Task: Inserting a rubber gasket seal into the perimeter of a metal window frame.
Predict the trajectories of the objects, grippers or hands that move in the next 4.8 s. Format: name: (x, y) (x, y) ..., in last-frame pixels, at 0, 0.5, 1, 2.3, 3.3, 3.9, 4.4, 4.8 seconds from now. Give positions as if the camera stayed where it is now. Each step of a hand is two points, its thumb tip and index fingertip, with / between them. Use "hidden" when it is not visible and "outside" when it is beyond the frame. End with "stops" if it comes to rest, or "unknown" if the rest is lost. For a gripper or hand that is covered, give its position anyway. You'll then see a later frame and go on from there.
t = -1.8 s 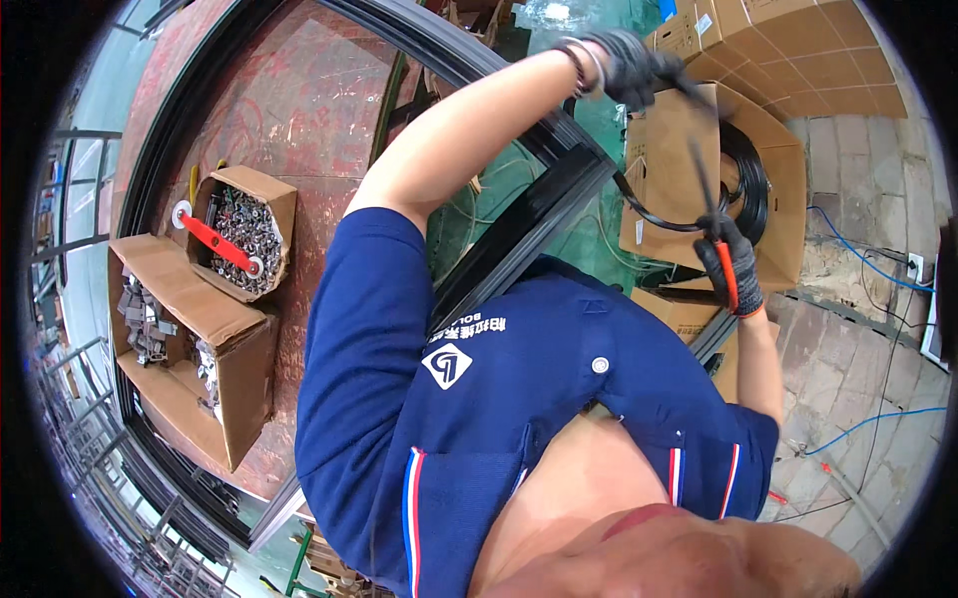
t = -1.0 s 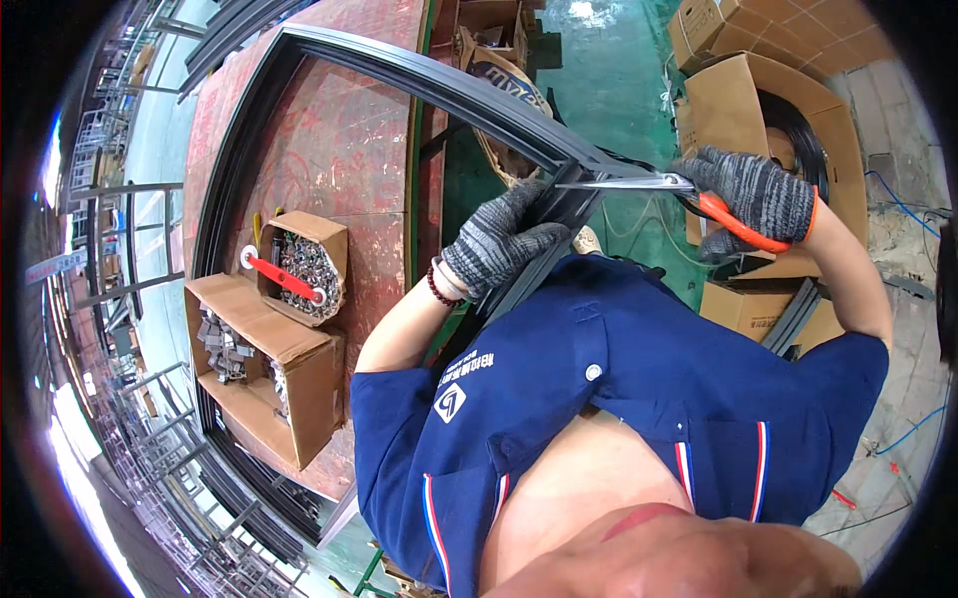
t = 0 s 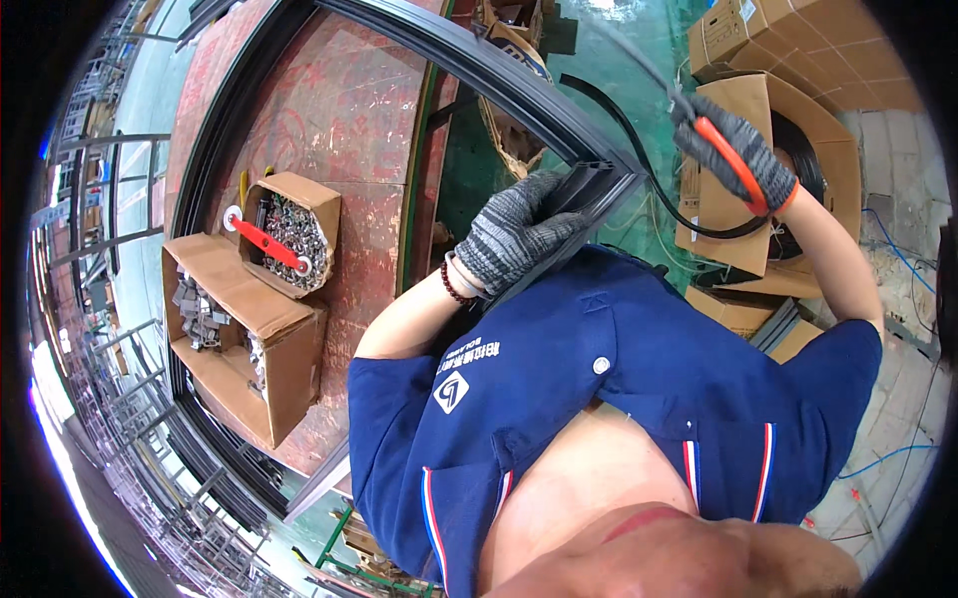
dark grey metal window frame: (581, 147) (592, 182) (590, 152) (597, 172) (610, 180) (608, 180) (605, 168) (604, 193)
scissors with orange and green handles: (692, 117) (668, 152) (711, 199) (597, 108) (604, 117) (595, 110) stops
left hand: (576, 224)/(572, 183) (570, 233)/(567, 191) (586, 249)/(579, 201) (557, 214)/(558, 178) (569, 225)/(578, 191) (564, 217)/(578, 186) (597, 219)/(611, 180) (557, 194)/(570, 192)
right hand: (678, 145)/(674, 116) (675, 202)/(649, 131) (726, 257)/(702, 186) (591, 128)/(585, 87) (590, 148)/(589, 106) (582, 134)/(578, 89) (582, 137)/(577, 94) (580, 133)/(572, 88)

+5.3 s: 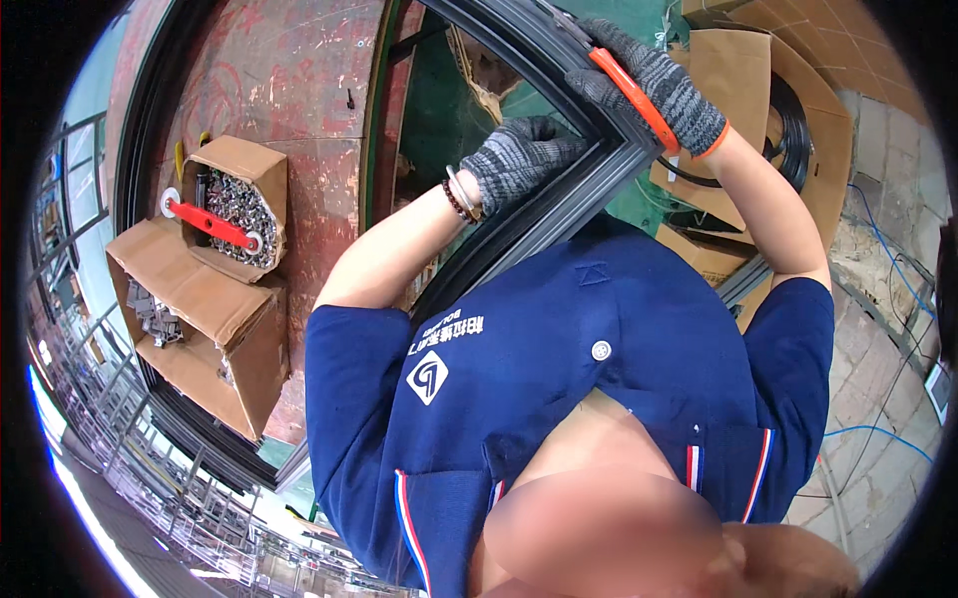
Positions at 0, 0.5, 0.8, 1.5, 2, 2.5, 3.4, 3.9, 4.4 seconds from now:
dark grey metal window frame: (606, 154) (598, 156) (600, 158) (601, 131) (591, 156) (560, 189) (546, 203) (511, 244) (485, 275)
scissors with orange and green handles: (602, 57) (593, 58) (591, 55) (601, 56) (595, 48) (600, 53) (339, 116) (289, 155) (289, 155)
left hand: (578, 150)/(576, 150) (508, 224)/(508, 230) (447, 282)/(454, 267) (596, 185)/(582, 151) (540, 245)/(509, 221) (420, 357)/(386, 355) (437, 340)/(398, 326) (425, 336)/(404, 323) (434, 344)/(416, 321)
right hand: (583, 83)/(580, 28) (585, 76)/(576, 19) (582, 73)/(574, 19) (576, 78)/(566, 19) (560, 72)/(544, 10) (568, 81)/(549, 14) (318, 87)/(329, 67) (552, 161)/(543, 160) (529, 199)/(527, 194)

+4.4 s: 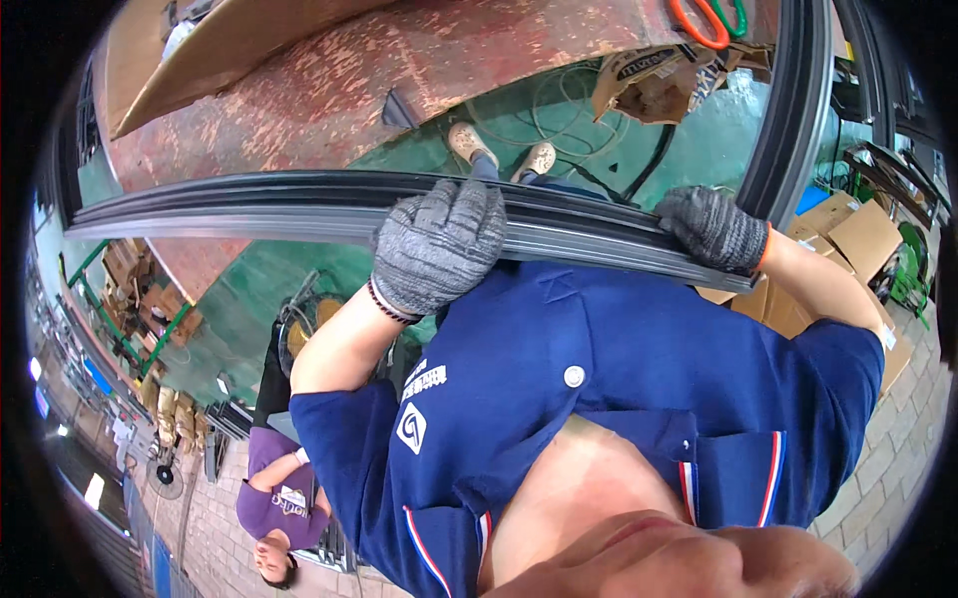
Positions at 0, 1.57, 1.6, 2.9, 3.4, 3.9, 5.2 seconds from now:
dark grey metal window frame: (591, 232) (261, 207) (256, 209) (137, 256) (136, 262) (144, 219) (140, 264)
left hand: (470, 231)/(494, 195) (440, 202)/(425, 193) (417, 207)/(398, 196) (175, 259)/(168, 248) (174, 259)/(163, 251) (133, 220)/(131, 222) (160, 271)/(150, 262)
right hand: (665, 225)/(657, 217) (341, 149)/(344, 139) (327, 156)/(331, 144) (99, 209)/(108, 203) (93, 145)/(103, 141) (146, 213)/(156, 193) (167, 251)/(158, 241)

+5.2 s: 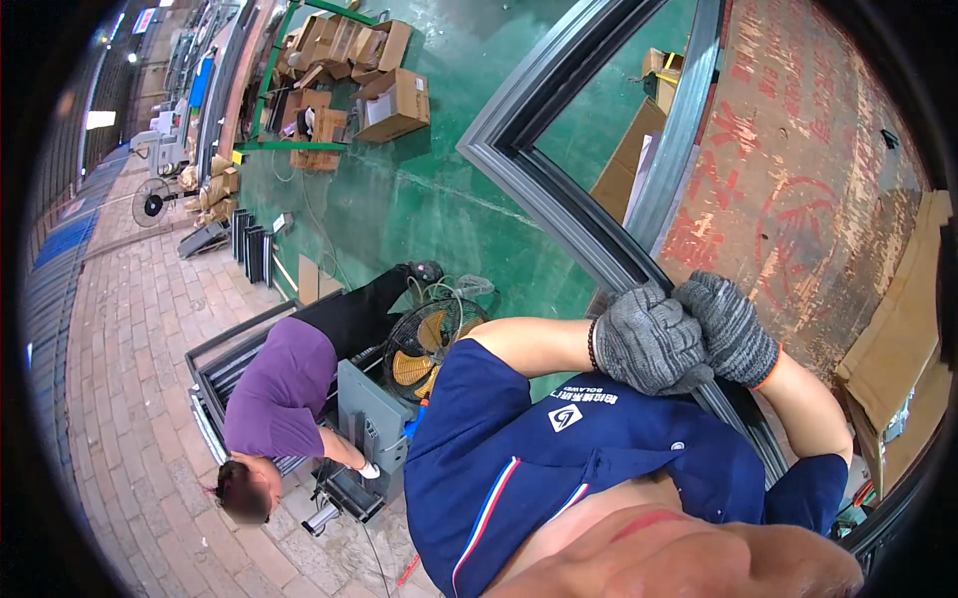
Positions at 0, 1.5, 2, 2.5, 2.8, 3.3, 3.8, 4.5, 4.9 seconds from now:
dark grey metal window frame: (584, 232) (791, 500) (786, 539) (749, 555) (743, 566) (749, 573) (744, 553) (745, 547) (775, 572)
scissors with orange and green handles: (859, 493) (859, 493) (859, 493) (859, 493) (859, 493) (859, 493) (859, 493) (859, 493) (882, 455)
left hand: (689, 373)/(689, 343) (745, 298)/(734, 283) (795, 439)/(789, 421) (784, 470)/(790, 461) (758, 552)/(761, 541) (743, 580)/(751, 556) (736, 547)/(748, 535) (717, 549)/(730, 536) (764, 577)/(762, 577)
right hand: (680, 334)/(674, 299) (780, 539)/(802, 538) (773, 566)/(788, 572) (743, 578)/(767, 569) (780, 559)/(799, 547) (779, 563)/(790, 549) (750, 543)/(750, 529) (768, 547)/(762, 534) (875, 459)/(887, 435)

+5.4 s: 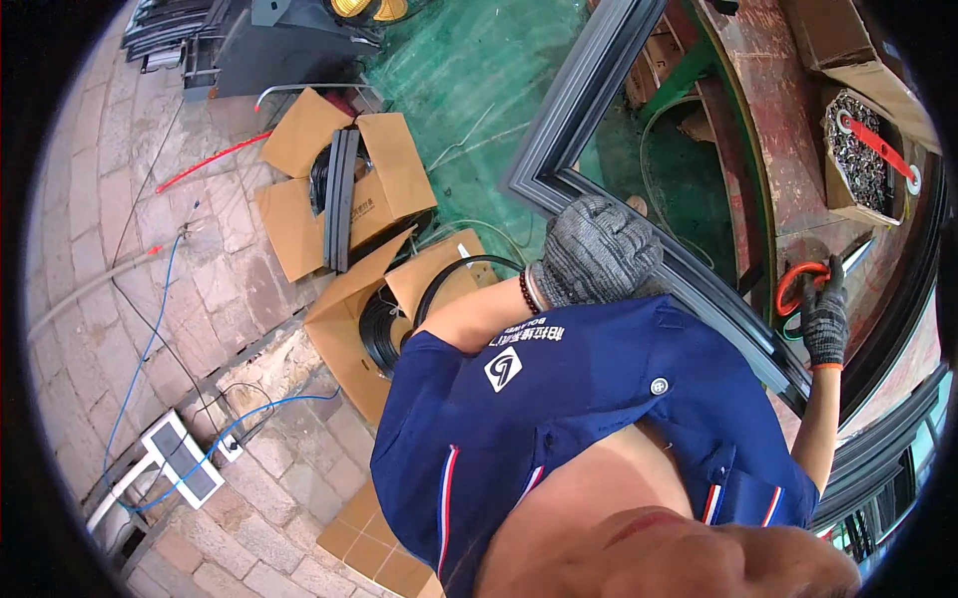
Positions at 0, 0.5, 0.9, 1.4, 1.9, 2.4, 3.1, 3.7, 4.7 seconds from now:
scissors with orange and green handles: (816, 277) (822, 281) (852, 308) (764, 225) (695, 171) (686, 173) (697, 165) (695, 194) (705, 182)
left hand: (638, 267)/(651, 249) (635, 253)/(640, 246) (645, 261)/(653, 245) (655, 273)/(658, 250) (653, 274)/(662, 254) stops
right hand: (810, 276)/(834, 254) (807, 295)/(842, 276) (837, 317)/(850, 295) (768, 277)/(759, 194) (734, 226)/(692, 155) (704, 193)/(669, 153) (717, 186)/(687, 151) (707, 218)/(685, 179) (736, 212)/(711, 158)

